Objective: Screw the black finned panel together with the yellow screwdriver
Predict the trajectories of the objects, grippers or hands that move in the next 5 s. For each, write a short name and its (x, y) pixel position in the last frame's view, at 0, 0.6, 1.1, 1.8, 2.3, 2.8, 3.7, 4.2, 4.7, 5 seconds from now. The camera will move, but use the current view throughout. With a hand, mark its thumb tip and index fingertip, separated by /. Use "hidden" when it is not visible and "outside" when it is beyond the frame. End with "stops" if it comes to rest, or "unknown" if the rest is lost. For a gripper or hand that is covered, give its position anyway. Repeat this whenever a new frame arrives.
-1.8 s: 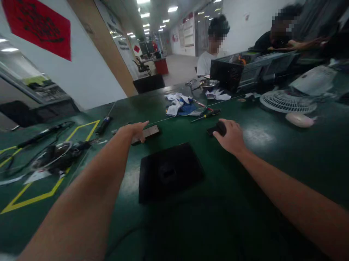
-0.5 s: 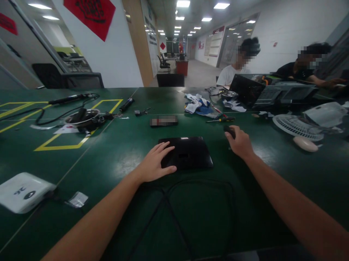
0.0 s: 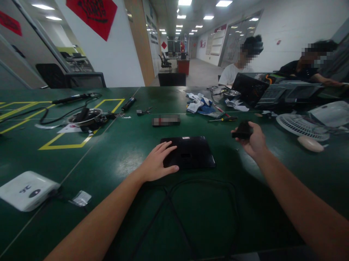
small black bracket: (242, 131) (235, 124) (204, 131) (186, 147) (186, 148) (186, 146) (183, 143) (184, 145) (181, 137) (185, 144)
right hand: (248, 124)/(243, 123) (240, 129)/(237, 129) (211, 132)/(207, 129) (191, 149)/(186, 145) (192, 150)/(186, 146) (193, 149)/(187, 147) (187, 141)/(175, 139) (188, 154)/(179, 142) (188, 140)/(185, 137) (192, 147)/(186, 141)

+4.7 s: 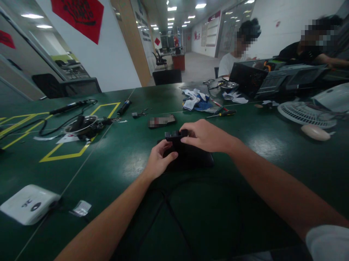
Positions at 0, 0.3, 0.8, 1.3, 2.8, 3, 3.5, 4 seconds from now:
small black bracket: (176, 138) (181, 144) (181, 145) (181, 145) (180, 148) (182, 147) (184, 147) (178, 134)
left hand: (179, 153)/(177, 143) (181, 153)/(179, 147) (182, 154)/(179, 150) (182, 153)/(179, 152) (181, 166)/(184, 135) (177, 167)/(187, 139) (180, 167)/(188, 137) (174, 161)/(184, 138)
right hand: (182, 141)/(180, 138) (187, 147)/(182, 142) (188, 150)/(182, 144) (189, 149)/(183, 143) (229, 143)/(226, 144) (226, 144)/(220, 144) (206, 166)/(200, 147) (199, 162)/(195, 151)

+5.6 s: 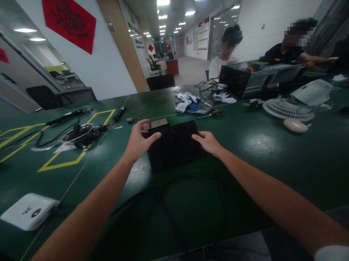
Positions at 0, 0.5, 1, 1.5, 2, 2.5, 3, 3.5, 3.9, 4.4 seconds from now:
yellow and black screwdriver: (212, 114) (212, 114) (212, 114) (212, 114) (212, 114) (212, 114) (213, 116) (213, 116) (211, 105) (193, 130)
small silver screw: hidden (207, 118) (190, 128) (174, 138) stops
left hand: (161, 133)/(153, 122) (162, 150)/(159, 143) stops
right hand: (191, 136)/(191, 139) (206, 126)/(204, 123) unknown

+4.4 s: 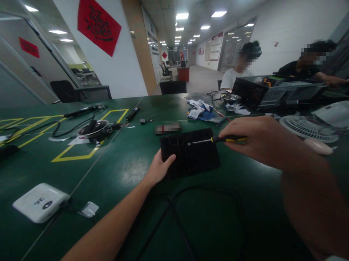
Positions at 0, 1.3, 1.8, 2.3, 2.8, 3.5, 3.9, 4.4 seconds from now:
yellow and black screwdriver: (218, 139) (213, 140) (211, 145) (211, 142) stops
right hand: (228, 141)/(219, 140) (217, 142)/(213, 140) (220, 147)/(211, 146) (216, 143)/(214, 143) (219, 145)/(216, 142) (217, 141)/(215, 140) (216, 141)/(214, 140) (214, 143)/(212, 142)

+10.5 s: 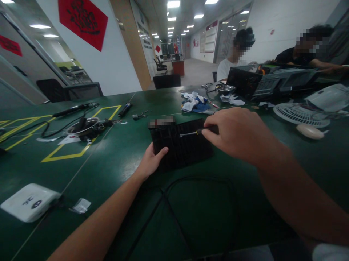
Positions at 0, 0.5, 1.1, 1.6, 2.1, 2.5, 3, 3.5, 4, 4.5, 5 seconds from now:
right hand: (205, 129)/(206, 130) (208, 132)/(203, 129) (209, 130)/(204, 127) (209, 129)/(201, 129) (206, 131)/(200, 129) (205, 130)/(206, 129) (206, 133)/(203, 131) (210, 127)/(209, 125) (206, 129)/(203, 130) (207, 130)/(200, 132) (208, 130)/(199, 132)

